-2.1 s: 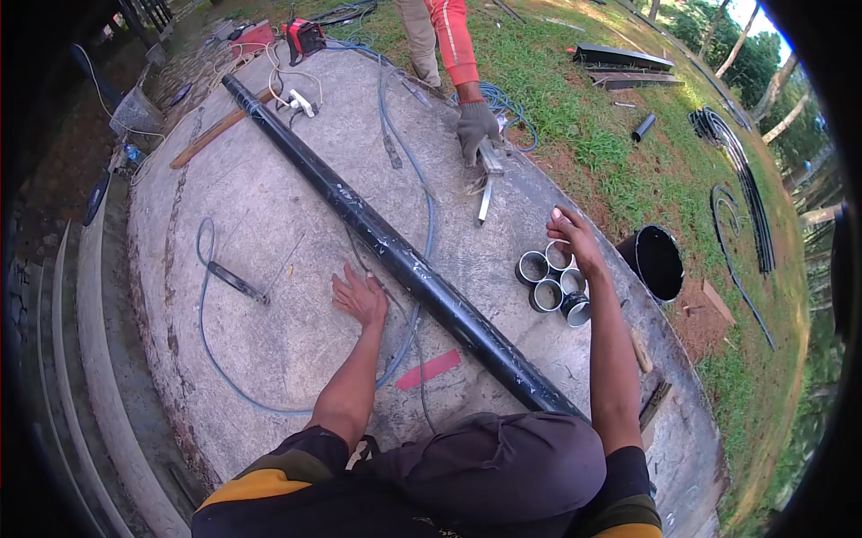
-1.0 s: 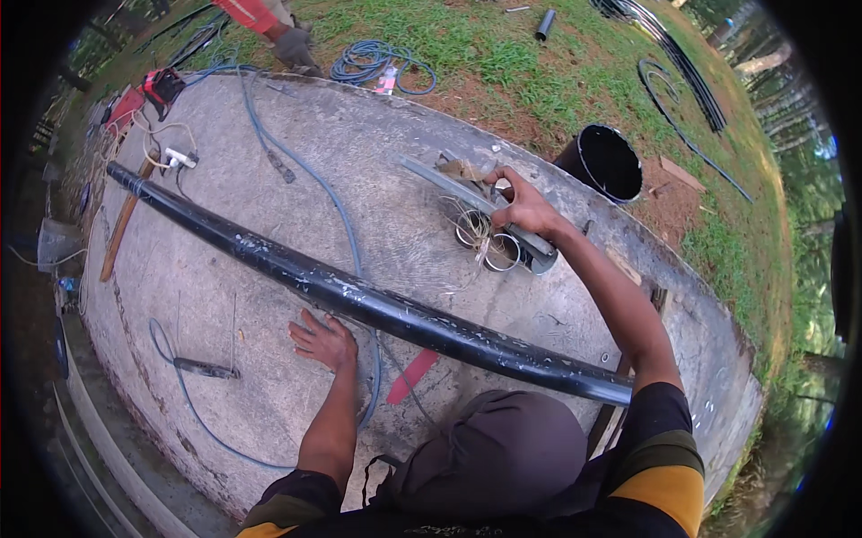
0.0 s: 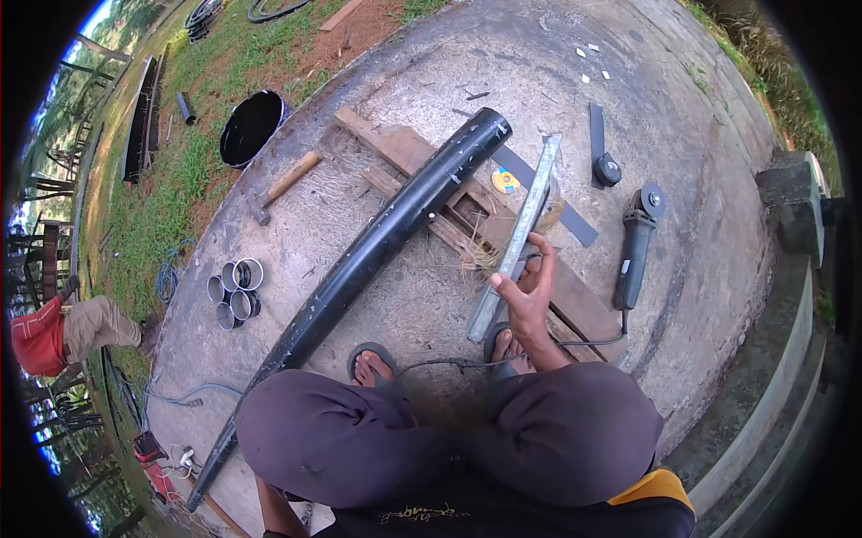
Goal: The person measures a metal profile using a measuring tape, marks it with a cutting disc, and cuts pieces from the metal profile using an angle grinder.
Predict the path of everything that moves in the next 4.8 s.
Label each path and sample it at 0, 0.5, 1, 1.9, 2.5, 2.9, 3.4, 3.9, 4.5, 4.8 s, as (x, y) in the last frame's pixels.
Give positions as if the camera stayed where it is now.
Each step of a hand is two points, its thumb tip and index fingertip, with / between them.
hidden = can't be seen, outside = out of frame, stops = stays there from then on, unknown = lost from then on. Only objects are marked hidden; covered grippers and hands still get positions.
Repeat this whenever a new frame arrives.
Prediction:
long galvanized metal profile: (521, 231) (435, 237) (445, 240) (369, 236) (397, 254) (306, 195) (476, 272) (460, 255) (454, 249) (454, 249)
short galvanized metal profile pieces: (320, 262) (458, 222) (462, 278) (462, 278) (462, 278) (462, 278) (462, 278) (462, 278) (477, 273) (464, 296)
strip of brown packing tape: (550, 202) (448, 220) (502, 251) (483, 245) (515, 257) (514, 336) stops
left hand: (278, 395)/(280, 393) (460, 266)/(441, 256) (447, 274)/(439, 261) (314, 222)/(372, 201) (322, 227)/(382, 218) (334, 217)/(310, 224) (485, 287)/(476, 246) (468, 264)/(462, 225) (469, 296)/(462, 256) (447, 316)/(447, 285)
right hand: (492, 275)/(529, 234) (428, 323)/(453, 252) (529, 277)/(534, 263) (510, 275)/(533, 240) (540, 249)/(528, 246) (517, 346)/(518, 312) (529, 266)/(541, 234) (526, 243)/(544, 223) (508, 273)/(504, 245) (505, 303)/(507, 274)

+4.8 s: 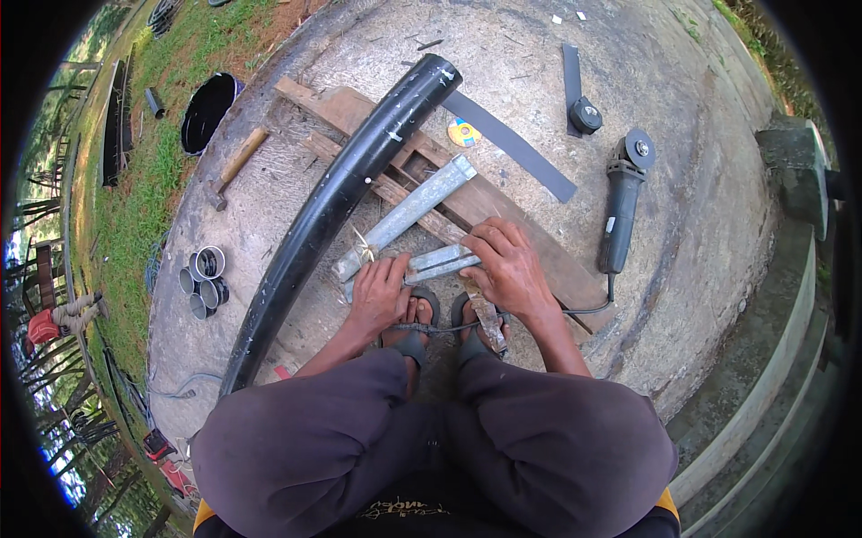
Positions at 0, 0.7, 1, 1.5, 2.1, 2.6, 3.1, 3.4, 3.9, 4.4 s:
long galvanized metal profile: (405, 215) (405, 215) (405, 215) (405, 215) (405, 215) (405, 215) (405, 217) (417, 220) (432, 227) (434, 227)
short galvanized metal profile pieces: (420, 268) (340, 326) (333, 328) (322, 331) stops
corded angle grinder: (622, 203) (622, 203) (624, 199) (624, 207) (532, 205) (548, 219) (628, 202) (661, 186) (590, 201) (588, 204)
left hand: (409, 288)/(406, 255) (348, 326)/(332, 300) (385, 270)/(376, 234) (445, 283)/(440, 241) (529, 313)/(538, 290) (540, 312)/(542, 293) (416, 233)/(384, 205) (427, 236)/(408, 199) (439, 241)/(421, 201) (439, 243)/(424, 202)
right hand: (467, 273)/(466, 240) (539, 220)/(554, 193) (612, 210)/(644, 206) (608, 217)/(622, 214) (533, 185)/(509, 181) (593, 211)/(536, 202) (603, 210)/(623, 178) (639, 192)/(652, 136) (571, 206)/(569, 153) (573, 213)/(569, 160)

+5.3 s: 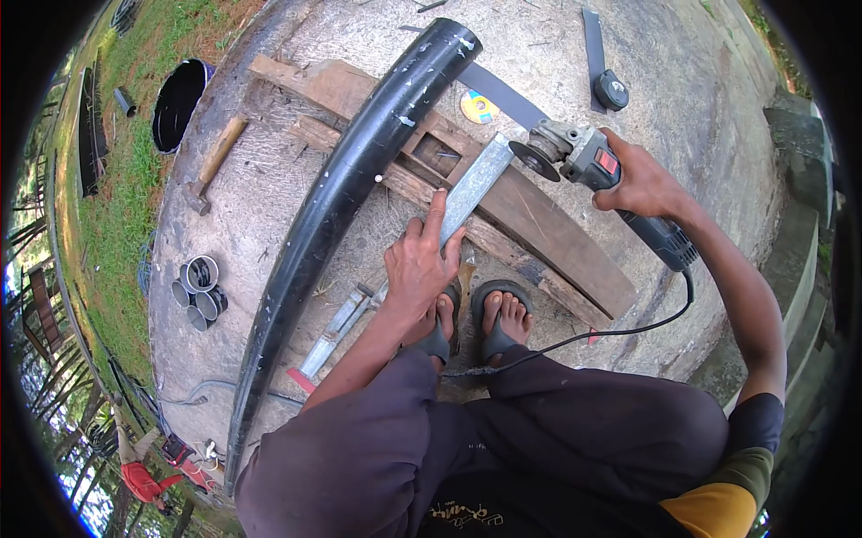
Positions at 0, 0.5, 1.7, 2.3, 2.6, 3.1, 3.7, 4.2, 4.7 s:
corded angle grinder: (622, 191) (620, 181) (608, 174) (609, 172) (609, 171) (611, 175) (603, 172) (598, 165) (621, 203)
right hand: (605, 200)/(599, 133) (598, 191)/(592, 122) (580, 184)/(580, 118) unknown

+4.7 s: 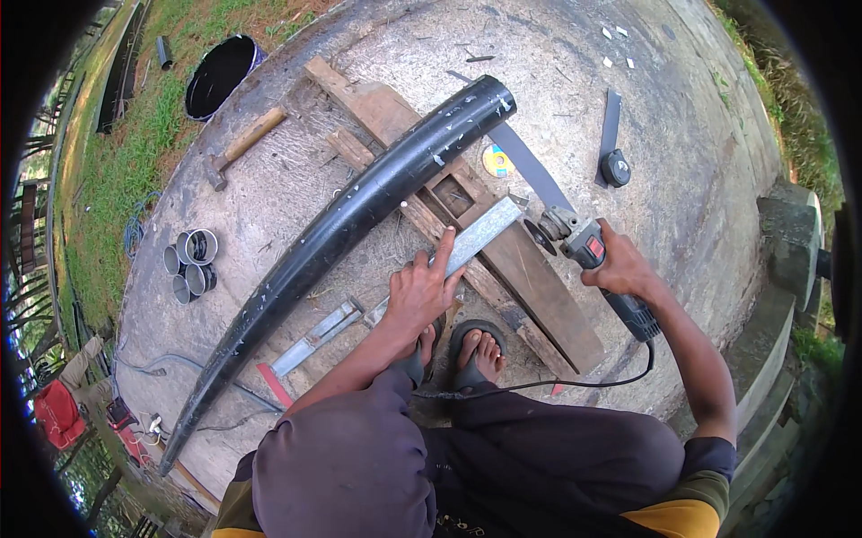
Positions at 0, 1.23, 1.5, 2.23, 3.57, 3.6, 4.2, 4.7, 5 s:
long galvanized metal profile: (454, 253) (437, 269) (437, 269) (444, 254) (435, 266) (435, 266) (450, 249) stops
corded angle grinder: (603, 269) (494, 422) (581, 333) (631, 294) (611, 322) stops
black tape measure with yellow blade: (616, 168) (616, 168) (616, 168) (616, 168) (615, 148) (617, 151) (446, 300) (431, 306) (435, 321)
left hand: (459, 271)/(449, 227) (525, 360)/(521, 302) (510, 343)/(520, 303) (407, 300)/(406, 268) (389, 324)/(379, 294) (388, 325)/(378, 295) (407, 286)/(433, 257) (444, 316)/(427, 288) (448, 320)/(450, 308)
right hand: (588, 276)/(595, 227) (534, 277)/(549, 245) (577, 283)/(597, 258) (611, 286)/(624, 277) (611, 156)/(610, 133) (617, 156)/(615, 135) (435, 318)/(438, 256) (426, 334)/(430, 280) (445, 332)/(450, 294)

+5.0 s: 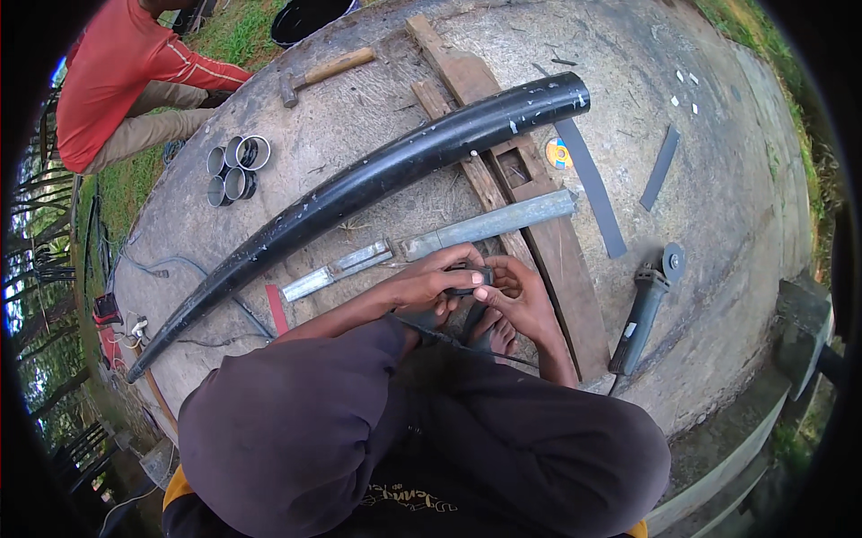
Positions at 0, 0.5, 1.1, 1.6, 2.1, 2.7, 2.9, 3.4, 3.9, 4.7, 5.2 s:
black tape measure with yellow blade: (466, 280) (468, 265) (485, 248) (498, 252) (502, 247) (500, 244) (499, 244) (500, 244) (505, 246) (514, 276) (483, 306)
cutting disc with yellow label: (560, 153) (560, 153) (560, 153) (560, 153) (560, 153) (562, 150) (571, 141) (582, 205) (560, 207) (555, 197) (558, 205)
left hand: (482, 277)/(483, 271) (482, 267)/(482, 252) (510, 247)/(521, 222) (513, 253)/(522, 223) (516, 250)/(521, 223) (517, 244)/(517, 222) (516, 244)/(516, 223) (515, 243)/(515, 222) (518, 245)/(520, 222) (526, 276)/(531, 253) (509, 312)/(530, 286)
right hand: (472, 294)/(486, 261) (568, 234)/(579, 222) (575, 214)/(576, 216) (576, 205)/(580, 208) (562, 176)/(563, 150) (562, 165)/(566, 148) (570, 160)/(576, 153) (574, 215)/(584, 216) (553, 219)/(566, 216) (552, 216)/(564, 212) (553, 223)/(562, 223)

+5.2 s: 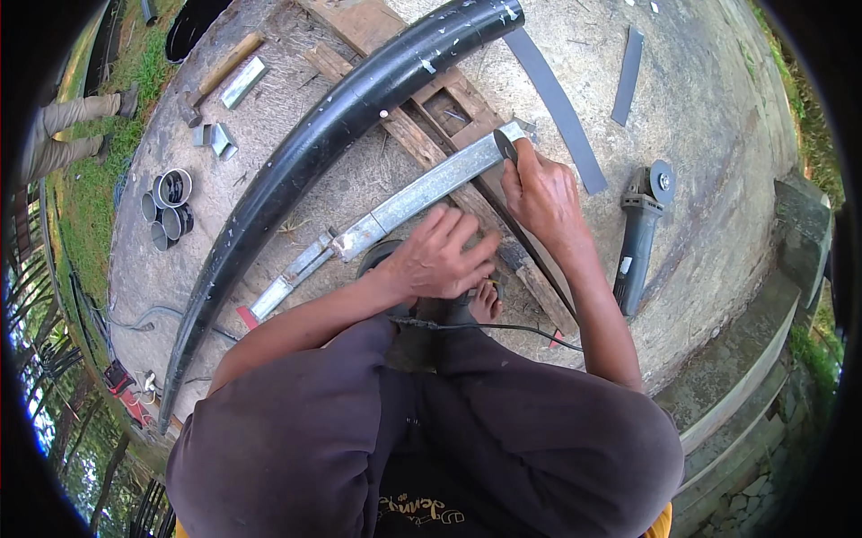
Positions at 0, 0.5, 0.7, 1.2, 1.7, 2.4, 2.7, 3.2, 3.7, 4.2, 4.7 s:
long galvanized metal profile: (428, 188) (458, 163) (462, 159) (463, 159) (468, 159) (461, 161) (463, 158) (457, 162) (456, 159) (443, 177) (443, 177)
corded angle grinder: (641, 237) (641, 237) (641, 237) (641, 237) (641, 237) (641, 237) (641, 237) (641, 237) (641, 237) (637, 236) (591, 219)
black tape measure with yellow blade: (451, 276) (433, 284) (433, 284) (433, 284) (433, 284) (433, 284) (433, 284) (433, 284) (433, 284) (433, 284) hidden
cutting disc with yellow label: (506, 147) (506, 148) (511, 154) (510, 151) (508, 142) (523, 149) (517, 148) (498, 132) (493, 241) (467, 239) (439, 238)
left hand: (483, 275)/(500, 241) (457, 184)/(494, 157) (456, 187)/(493, 155) (456, 187)/(493, 155) (461, 186)/(494, 157) (458, 188)/(495, 151) (460, 184)/(494, 149) (460, 186)/(489, 153) (464, 187)/(494, 149) (460, 205)/(465, 149) (544, 329)/(561, 270)
right hand: (508, 164)/(520, 161) (505, 165)/(515, 153) (513, 174)/(518, 155) (512, 172)/(522, 163) (507, 162)/(517, 151) (522, 173)/(530, 163) (514, 170)/(526, 167) (501, 158)/(510, 149) (496, 249)/(500, 239) (627, 216)/(644, 222) (596, 217)/(587, 153)

